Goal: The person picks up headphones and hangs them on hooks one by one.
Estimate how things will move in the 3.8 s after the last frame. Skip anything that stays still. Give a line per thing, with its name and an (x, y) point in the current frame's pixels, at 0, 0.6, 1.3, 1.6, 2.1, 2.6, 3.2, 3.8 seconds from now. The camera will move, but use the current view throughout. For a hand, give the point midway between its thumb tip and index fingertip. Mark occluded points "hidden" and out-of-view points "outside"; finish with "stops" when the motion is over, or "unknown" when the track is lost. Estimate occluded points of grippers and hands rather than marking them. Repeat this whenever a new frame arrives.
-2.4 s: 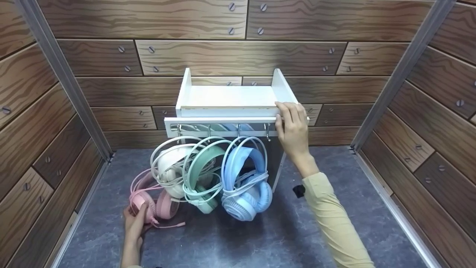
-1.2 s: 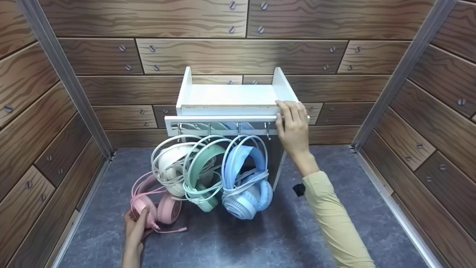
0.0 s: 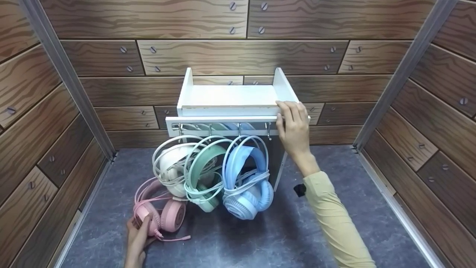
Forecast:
pink headphones: (159, 208) (163, 212) (165, 215) (165, 215) (165, 215) (165, 217) (166, 221) (166, 226)
left hand: (154, 215) (156, 219) (158, 222) (157, 222) (159, 221) (162, 225) (167, 230) (165, 235)

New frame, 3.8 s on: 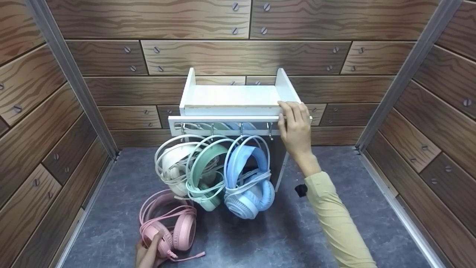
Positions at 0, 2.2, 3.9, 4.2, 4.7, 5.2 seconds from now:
pink headphones: (167, 224) hidden (156, 212) (160, 210) (172, 203) (184, 199)

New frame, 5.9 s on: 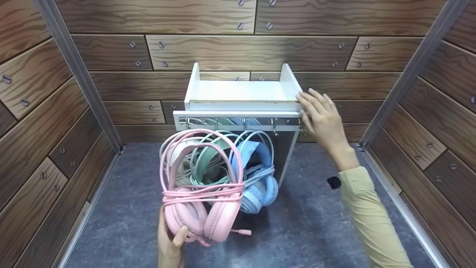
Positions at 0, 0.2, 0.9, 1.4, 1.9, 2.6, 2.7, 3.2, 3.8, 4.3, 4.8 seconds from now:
pink headphones: (202, 191) (208, 189) (233, 189) (253, 193) (269, 195) (286, 189) (286, 188) (288, 185) (293, 178) (298, 178) (302, 177)
left hand: (189, 211) (193, 209) (217, 205) (234, 208) (250, 207) (269, 202) (271, 201) (275, 196) (283, 187) (292, 187) (297, 192)

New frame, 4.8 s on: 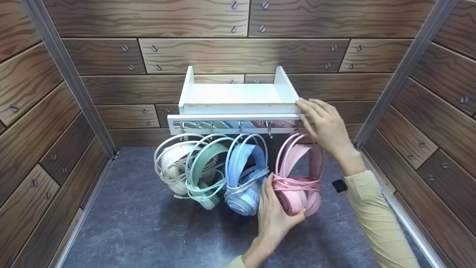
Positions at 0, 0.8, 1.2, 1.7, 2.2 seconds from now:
right hand: (305, 114) (305, 115) (305, 115) (303, 117) (296, 131)

